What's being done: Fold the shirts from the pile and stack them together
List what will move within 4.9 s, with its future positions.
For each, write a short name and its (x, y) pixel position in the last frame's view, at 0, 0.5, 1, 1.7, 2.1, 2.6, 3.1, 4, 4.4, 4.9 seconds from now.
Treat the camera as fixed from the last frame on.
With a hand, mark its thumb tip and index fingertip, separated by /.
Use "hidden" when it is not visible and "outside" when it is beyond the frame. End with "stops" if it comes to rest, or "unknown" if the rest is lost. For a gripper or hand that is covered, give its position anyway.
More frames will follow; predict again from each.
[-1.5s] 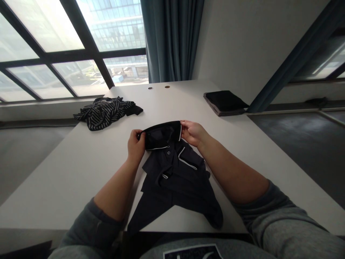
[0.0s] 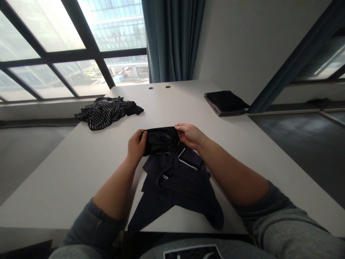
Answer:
left hand: (146, 132)/(148, 134) (143, 131)/(145, 133) (142, 131)/(143, 133) (149, 138)/(148, 132) (147, 136)/(147, 133) (152, 140)/(153, 139) (140, 132)/(138, 129) (150, 140)/(150, 129) (148, 139)/(148, 138) (151, 142)/(149, 132)
right hand: (174, 129)/(174, 129) (170, 133)/(171, 132) (171, 138)/(173, 138) (181, 132)/(177, 133) (179, 133)/(179, 134) (180, 130)/(175, 129) (181, 127)/(181, 127) (179, 136)/(174, 133) (182, 144)/(172, 131) (181, 127)/(182, 126)

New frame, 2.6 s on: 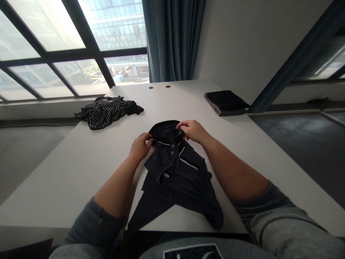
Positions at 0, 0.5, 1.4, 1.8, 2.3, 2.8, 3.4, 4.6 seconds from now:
dark navy polo shirt: (174, 181) (174, 179) (175, 181) (175, 181) (174, 178) (175, 178) (174, 177) (174, 160)
left hand: (152, 140)/(153, 138) (140, 131)/(138, 128) (150, 140)/(150, 129) (148, 138)/(148, 137) (151, 141)/(149, 132) (142, 138)/(147, 140) (156, 142)/(159, 137) (163, 125)/(160, 118)
right hand: (180, 129)/(175, 129) (182, 127)/(181, 127) (179, 136)/(174, 132) (182, 143)/(173, 131) (181, 127)/(182, 126) (191, 138)/(189, 138) (189, 135)/(187, 132) unknown

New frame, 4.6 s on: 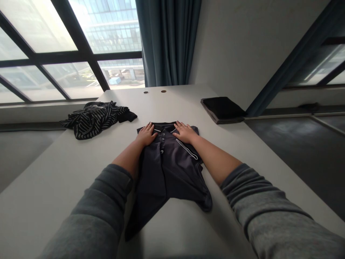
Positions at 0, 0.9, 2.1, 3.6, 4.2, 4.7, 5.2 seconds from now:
dark navy polo shirt: (169, 171) (169, 164) (170, 214) (163, 176) (160, 179) (156, 179) (161, 176)
left hand: (157, 133)/(154, 125) (152, 205)/(149, 195) (96, 256)/outside (124, 137)/(124, 138) (139, 146)/(138, 140) unknown

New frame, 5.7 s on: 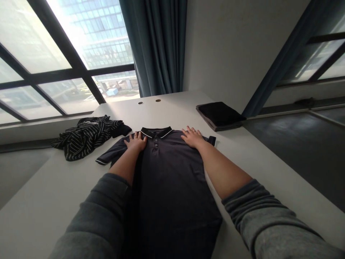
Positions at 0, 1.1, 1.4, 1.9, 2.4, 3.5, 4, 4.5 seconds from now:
dark navy polo shirt: (167, 187) (165, 184) (163, 187) (150, 203) (150, 206) (160, 208) (173, 189) (169, 191)
left hand: (147, 136)/(140, 132) (175, 134)/(172, 127) (178, 142)/(176, 134) (111, 243)/(119, 216) outside (125, 190)/(125, 183) (150, 141)/(147, 136) (140, 141)/(138, 135)
right hand: (181, 136)/(182, 129) (199, 147)/(207, 138) (198, 147)/(203, 137) (191, 193)/(184, 181) (195, 237)/(185, 214) (185, 162)/(182, 154) (187, 138)/(188, 132) (187, 138)/(189, 131)

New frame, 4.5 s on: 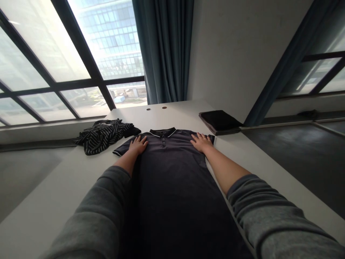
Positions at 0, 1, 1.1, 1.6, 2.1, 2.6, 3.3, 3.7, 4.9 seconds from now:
dark navy polo shirt: (172, 189) (171, 188) (171, 187) (173, 187) (170, 188) (170, 190) (165, 187) (159, 187) (160, 187)
left hand: (148, 141)/(146, 136) (120, 150)/(122, 148) (119, 148)/(121, 147) (134, 154)/(133, 149) (132, 150)/(132, 151) (130, 154)/(130, 152) (132, 153)/(129, 152) (133, 153)/(132, 155) (131, 155)/(124, 149)
right hand: (191, 140)/(192, 134) (194, 140)/(196, 135) (195, 140)/(196, 135) (195, 140)/(197, 135) (195, 140)/(196, 135) (195, 140)/(196, 135) (153, 147)/(150, 146) (138, 150)/(136, 151) (137, 143)/(139, 136)

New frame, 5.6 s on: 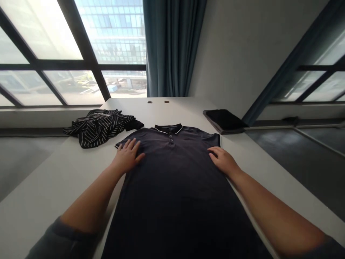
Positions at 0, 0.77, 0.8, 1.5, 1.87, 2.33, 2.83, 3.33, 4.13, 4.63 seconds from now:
dark navy polo shirt: (175, 187) (177, 185) (177, 185) (179, 192) (176, 191) (182, 194) (176, 190) (177, 189) (177, 184) (178, 184)
left hand: (143, 155)/(141, 144) (217, 238)/(224, 215) (220, 239)/(227, 214) outside (153, 224)/(159, 203) (132, 254)/(139, 228) outside/(123, 238) (117, 241)/(123, 222) (165, 134)/(160, 129) (164, 134)/(158, 128)
right hand: (206, 153)/(201, 149) (213, 152)/(208, 145) (213, 152)/(207, 146) (204, 155)/(200, 146) (203, 156)/(201, 149) (194, 165)/(191, 153) (187, 134)/(187, 128) (196, 133)/(196, 129) (207, 140)/(207, 130) (210, 140)/(216, 135)

